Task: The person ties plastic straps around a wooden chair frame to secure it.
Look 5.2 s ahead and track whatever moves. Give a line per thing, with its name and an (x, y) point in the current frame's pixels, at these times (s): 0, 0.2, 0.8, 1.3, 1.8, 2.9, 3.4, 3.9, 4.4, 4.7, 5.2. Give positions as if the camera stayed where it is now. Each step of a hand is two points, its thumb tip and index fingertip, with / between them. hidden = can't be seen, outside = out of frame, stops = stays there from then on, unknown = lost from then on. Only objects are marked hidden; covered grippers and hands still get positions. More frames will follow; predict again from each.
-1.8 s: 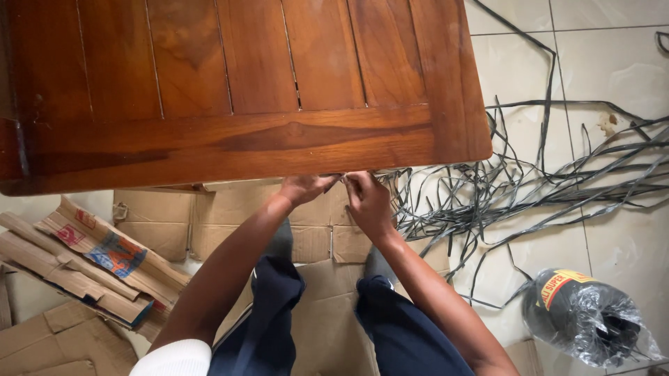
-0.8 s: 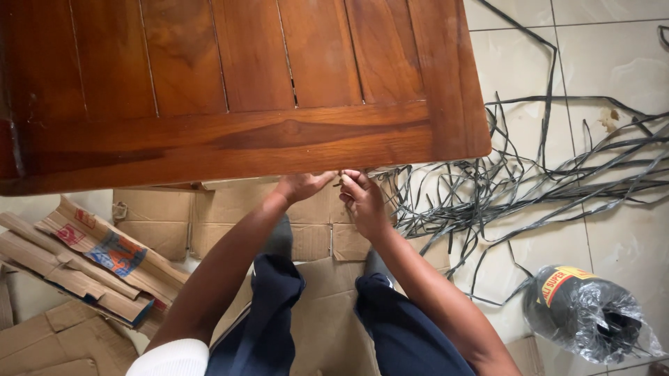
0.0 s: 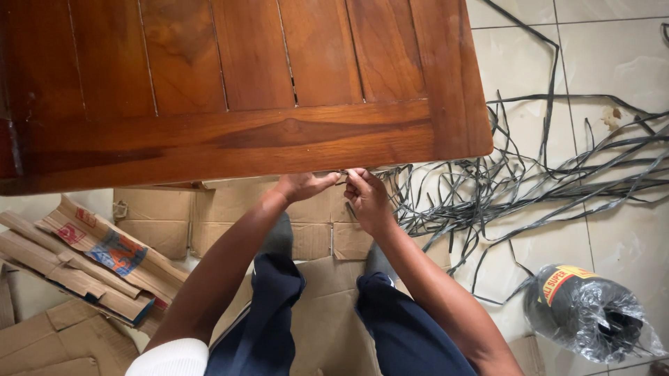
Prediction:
left hand: (338, 177)/(336, 161) (336, 172)/(337, 160) (341, 172)/(343, 164) (331, 163)/(330, 160) (322, 160)/(323, 157) (335, 168)/(335, 156) (338, 168)/(336, 157) (337, 167)/(336, 156) (337, 167)/(335, 155) (337, 166)/(335, 154) (341, 167)/(338, 161)

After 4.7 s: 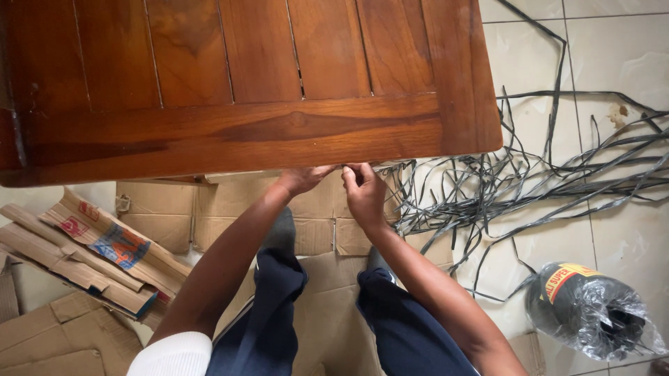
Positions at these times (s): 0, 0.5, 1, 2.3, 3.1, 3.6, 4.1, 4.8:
black plastic strap: (344, 168) (343, 169) (339, 169) (347, 179) (349, 180) stops
black plastic strap: hidden hidden hidden hidden hidden hidden (445, 203) (385, 207)
left hand: (340, 163)/(338, 152) (344, 165)/(341, 159) (337, 162)/(332, 158) (327, 158)/(325, 154) (339, 159)/(334, 151) (338, 164)/(328, 150) (372, 197)/(369, 184) (378, 212)/(378, 208)
right hand: (347, 167)/(347, 167) (349, 170)/(346, 166) (345, 172)/(340, 164) (352, 190)/(352, 191) (352, 196)/(357, 196) (376, 209)/(378, 207) (442, 201)/(448, 194) (400, 206)/(398, 198)

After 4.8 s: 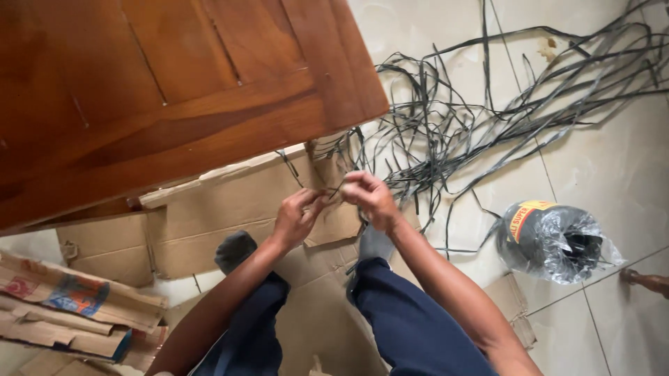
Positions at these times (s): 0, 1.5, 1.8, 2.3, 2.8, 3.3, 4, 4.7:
black plastic strap: (332, 192) (291, 193) (290, 190) (291, 195) (279, 191) (273, 193) stops
left hand: (324, 199)/(325, 194) (273, 188)/(279, 190) (280, 197)/(285, 200) (267, 198)/(267, 201) (236, 176)/(244, 177) (228, 174)/(234, 178) (235, 175)/(243, 176) (261, 185)/(264, 181)
right hand: (349, 188)/(346, 180) (309, 208)/(311, 207) (306, 195)/(303, 176) (313, 197)/(314, 197) (309, 201)/(314, 210) (308, 206)/(309, 212) (298, 214)/(301, 207) (287, 198)/(285, 204)

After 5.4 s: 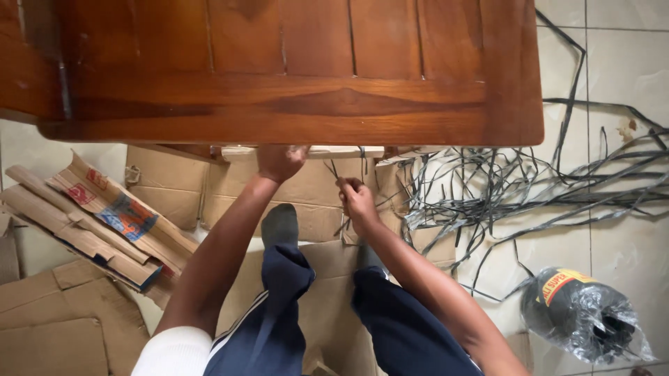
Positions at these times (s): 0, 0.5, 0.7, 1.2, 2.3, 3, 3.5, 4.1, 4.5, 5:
black plastic strap: (338, 180) (326, 190) (326, 190) (334, 182) (334, 165) (331, 165) (336, 167) (322, 150) (333, 158) (337, 173)
left hand: (312, 139)/(307, 132) (316, 133)/(309, 128) (318, 133)/(312, 126) (316, 131)/(302, 119) (324, 143)/(314, 130) (318, 144)/(309, 131) stops
right hand: (341, 181)/(337, 185) (333, 161)/(330, 155) (332, 159)/(327, 153) (331, 167)/(328, 163) (332, 167)/(329, 165) (323, 160)/(323, 155) (325, 169)/(325, 165) (324, 154)/(327, 150) (353, 149)/(350, 146) (349, 190)/(348, 192)

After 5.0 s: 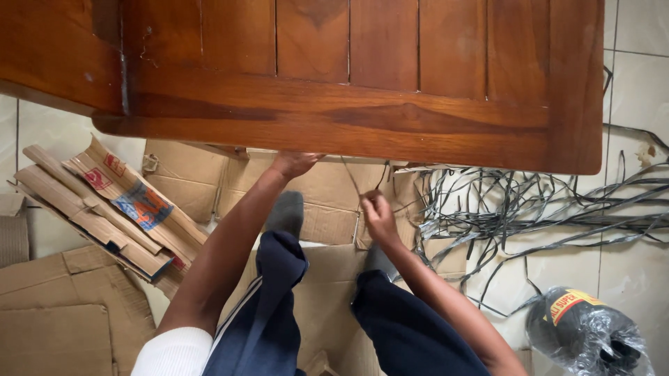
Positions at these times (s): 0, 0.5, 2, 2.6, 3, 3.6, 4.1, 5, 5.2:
black plastic strap: (353, 181) (337, 184) (335, 179) (344, 186) (345, 185) (346, 186) (342, 178) (337, 163) (338, 160)
left hand: (328, 150)/(327, 135) (335, 147)/(327, 133) (334, 148)/(327, 139) (328, 152)/(331, 142) (338, 153)/(330, 134) (339, 159)/(330, 141) (335, 154)/(327, 132) stops
right hand: (364, 199)/(362, 200) (346, 185)/(352, 171) (339, 168)/(331, 169) (351, 173)/(352, 156) (352, 156)/(357, 148) (362, 131)/(365, 122) (365, 124)/(366, 113) (342, 181)/(336, 174) (350, 172)/(343, 158)

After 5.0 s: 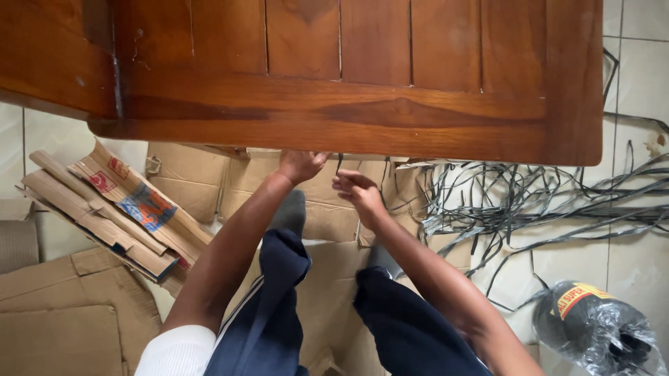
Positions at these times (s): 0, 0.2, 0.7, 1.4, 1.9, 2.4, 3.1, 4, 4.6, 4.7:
left hand: (331, 149)/(330, 139) (334, 149)/(331, 140) (342, 147)/(343, 142) (349, 140)/(345, 131) (340, 145)/(340, 147) (336, 144)/(336, 148) (339, 148)/(339, 142) (334, 152)/(336, 145) stops
right hand: (345, 180)/(339, 173) (354, 172)/(346, 157) (357, 158)/(355, 145) (362, 173)/(372, 141) (336, 190)/(336, 193) (361, 145)/(364, 141) (341, 156)/(336, 152) (349, 152)/(347, 151) (344, 154)/(346, 157) (346, 153)/(343, 155)

